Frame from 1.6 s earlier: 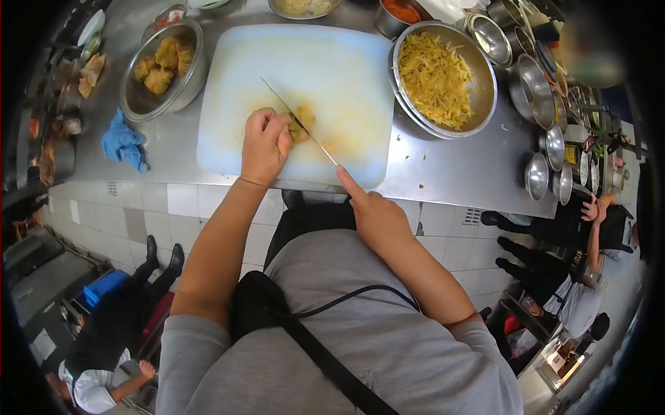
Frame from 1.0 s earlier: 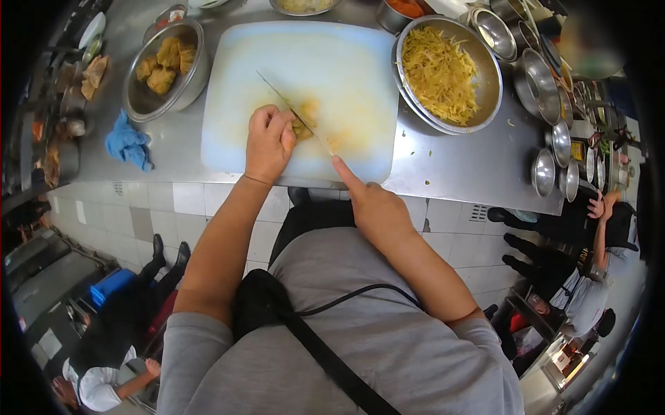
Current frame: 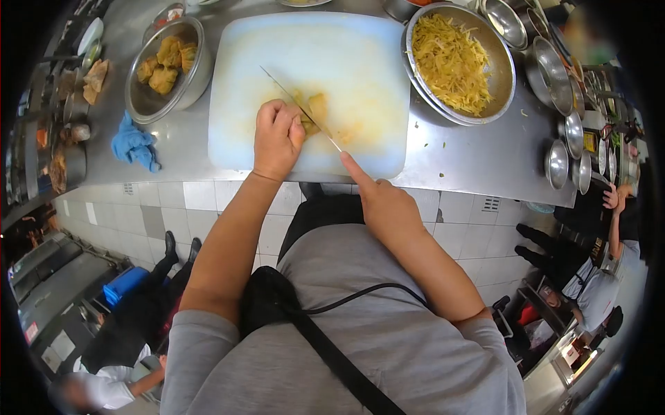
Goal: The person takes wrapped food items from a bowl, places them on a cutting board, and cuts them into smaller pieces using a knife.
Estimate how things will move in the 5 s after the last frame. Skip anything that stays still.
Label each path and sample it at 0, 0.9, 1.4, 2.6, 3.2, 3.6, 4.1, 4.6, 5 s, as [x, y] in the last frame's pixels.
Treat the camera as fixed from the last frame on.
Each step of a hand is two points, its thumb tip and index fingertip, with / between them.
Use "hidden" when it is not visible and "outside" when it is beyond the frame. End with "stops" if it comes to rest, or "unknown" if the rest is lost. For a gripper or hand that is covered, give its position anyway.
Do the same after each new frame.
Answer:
kitchen knife with yellow handle: [321, 129] [341, 157] [347, 164] [316, 131] [316, 132] [339, 162] [320, 146] [325, 164] [327, 167]
yellow-green pickled vegetable chunk: [306, 124] [304, 126] [304, 127] [303, 126] [302, 127] [302, 127] [254, 120] [232, 120] [232, 120]
pile of pickled vegetable slices: [318, 105] [318, 105] [318, 105] [318, 105] [318, 105] [318, 105] [318, 105] [318, 105] [327, 133]
left hand: [296, 117]/[298, 108] [297, 117]/[298, 108] [295, 116]/[296, 108] [293, 115]/[293, 109] [294, 115]/[292, 105] [293, 116]/[292, 107] [244, 107]/[244, 102] [295, 117]/[288, 109] [309, 100]/[305, 91]
right hand: [368, 196]/[351, 159] [385, 223]/[368, 184] [388, 232]/[372, 191] [362, 199]/[346, 163] [362, 199]/[346, 160] [379, 229]/[365, 189] [369, 215]/[343, 168] [363, 228]/[337, 181] [369, 234]/[342, 189]

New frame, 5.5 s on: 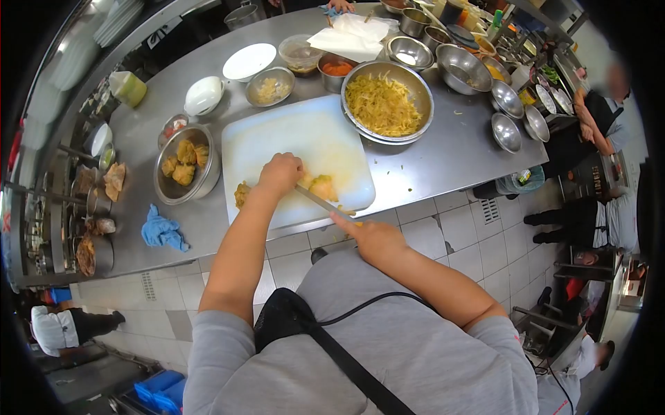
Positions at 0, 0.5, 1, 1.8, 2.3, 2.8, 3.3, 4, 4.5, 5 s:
kitchen knife with yellow handle: [320, 201] [349, 178] [353, 180] [357, 182] stops
pile of pickled vegetable slices: [314, 183] [310, 179] [305, 174] [301, 172] [303, 174] [302, 171] [300, 169] stops
left hand: [297, 170]/[299, 167] [318, 184]/[306, 184] [283, 156]/[288, 148] [322, 179]/[315, 178] [292, 169]/[286, 168] [307, 180]/[309, 179] [311, 187]/[313, 178] [312, 200]/[313, 188] [298, 167]/[300, 160] [328, 188]/[328, 179]
right hand: [366, 237]/[336, 211] [375, 223]/[366, 192] [384, 222]/[373, 192] [385, 223]/[377, 192] stops

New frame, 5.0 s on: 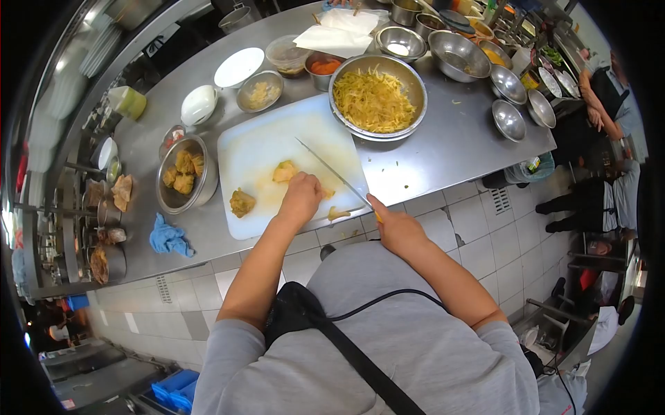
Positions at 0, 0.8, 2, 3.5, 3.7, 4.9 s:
kitchen knife with yellow handle: [349, 186] [352, 187] [322, 174] [339, 169] [341, 165] [358, 173]
yellow-green pickled vegetable chunk: [242, 202] [242, 202] [242, 202] [242, 202] [242, 202] [259, 197]
left hand: [319, 190]/[319, 181] [313, 195]/[308, 191] [293, 182]/[274, 161] [319, 158]/[317, 155] [323, 160]/[325, 170] [279, 197]/[250, 184]
right hand: [380, 224]/[371, 194] [382, 223]/[374, 195] [355, 204]/[346, 177] [369, 205]/[363, 183] [371, 210]/[366, 185] [391, 208]/[381, 179]

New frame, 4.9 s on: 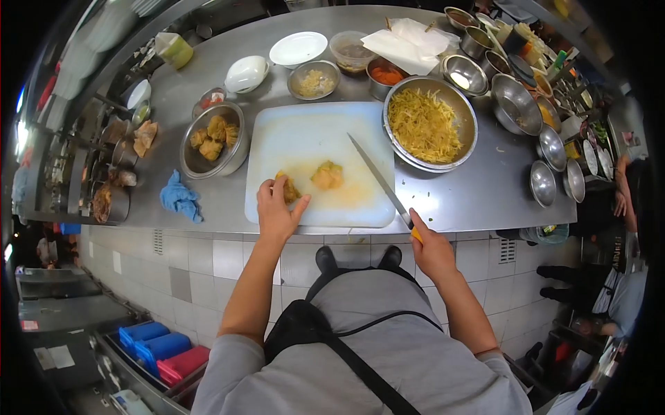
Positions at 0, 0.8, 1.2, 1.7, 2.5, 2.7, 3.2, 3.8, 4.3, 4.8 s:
kitchen knife with yellow handle: [392, 195] [320, 216] [327, 216] [316, 222] [308, 221] [313, 219] [315, 217] [297, 221] [285, 224] [294, 213]
left hand: [307, 195]/[281, 174] [282, 182]/[287, 174] [279, 185]/[281, 179] [276, 185]/[276, 180] [273, 180]/[274, 175] [272, 173]/[274, 174] [278, 186]/[278, 177] [273, 185]/[273, 186] [270, 189]/[272, 189] [263, 193]/[262, 192]
right hand: [412, 238]/[412, 208] [341, 258]/[341, 230] [349, 256]/[349, 229] [341, 268]/[340, 233] [324, 253]/[327, 222] [332, 250]/[333, 222] [334, 254]/[334, 222] [317, 263]/[318, 228] [305, 266]/[304, 231] [328, 248]/[315, 223]

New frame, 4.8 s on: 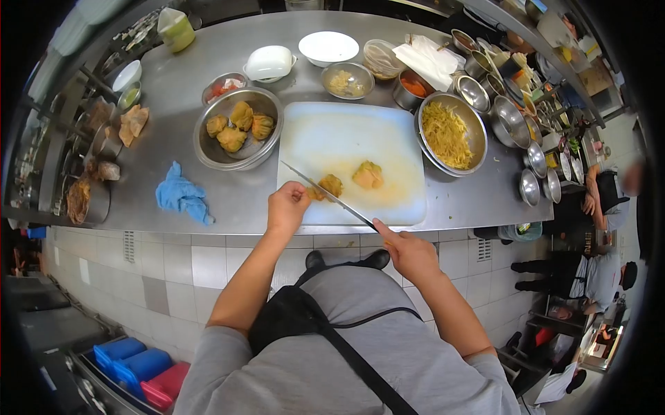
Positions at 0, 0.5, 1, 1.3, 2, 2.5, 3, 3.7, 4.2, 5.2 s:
kitchen knife with yellow handle: [351, 211] [351, 212] [342, 208] [334, 202] [375, 206] [376, 209] [367, 214] [364, 217] [360, 220] [367, 225]
yellow-green pickled vegetable chunk: [328, 187] [323, 180] [322, 183] [322, 181] [323, 176] [321, 168] [315, 165] [313, 164] [318, 163] [319, 167]
left hand: [304, 190]/[303, 189] [303, 184]/[301, 178] [311, 192]/[310, 189] [301, 189]/[297, 188] [322, 187]/[326, 171] [316, 171]/[316, 163] [309, 158]/[308, 156] [314, 171]/[310, 163] [315, 171]/[310, 171] [290, 161]/[290, 159]
right hand: [388, 244]/[376, 220] [382, 246]/[372, 219] [380, 247]/[367, 218] [365, 237]/[354, 209] [396, 248]/[396, 223] [397, 250]/[397, 223] [388, 256]/[389, 225] [387, 257]/[387, 226] [384, 260]/[383, 230] [394, 260]/[389, 232]

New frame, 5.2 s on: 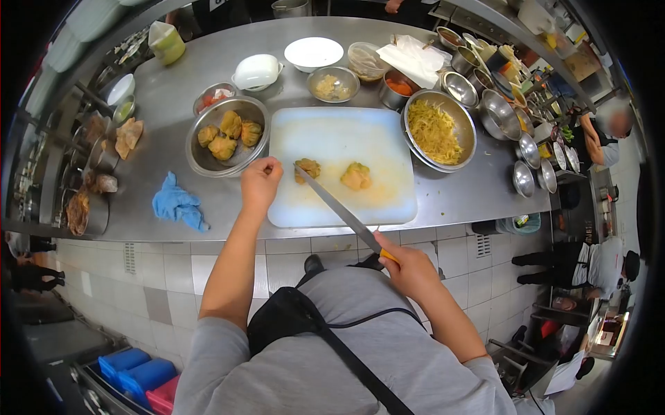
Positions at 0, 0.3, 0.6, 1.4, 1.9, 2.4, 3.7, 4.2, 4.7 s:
kitchen knife with yellow handle: [354, 224] [369, 209] [362, 218] [357, 217] [356, 217] [352, 218] [359, 228] [375, 216] [346, 213]
left hand: [278, 165]/[278, 163] [284, 168]/[285, 163] [305, 176]/[302, 171] [302, 170]/[299, 162] [306, 169]/[307, 165] [301, 168]/[298, 166] [278, 160]/[278, 160] [293, 172]/[296, 173] [300, 172]/[298, 168]
right hand: [383, 257]/[377, 229] [391, 249]/[390, 221] [385, 256]/[385, 230] [381, 257]/[379, 228] [380, 256]/[378, 228] [375, 256]/[374, 227] [387, 260]/[382, 235] [397, 258]/[399, 231] [370, 246]/[366, 221]

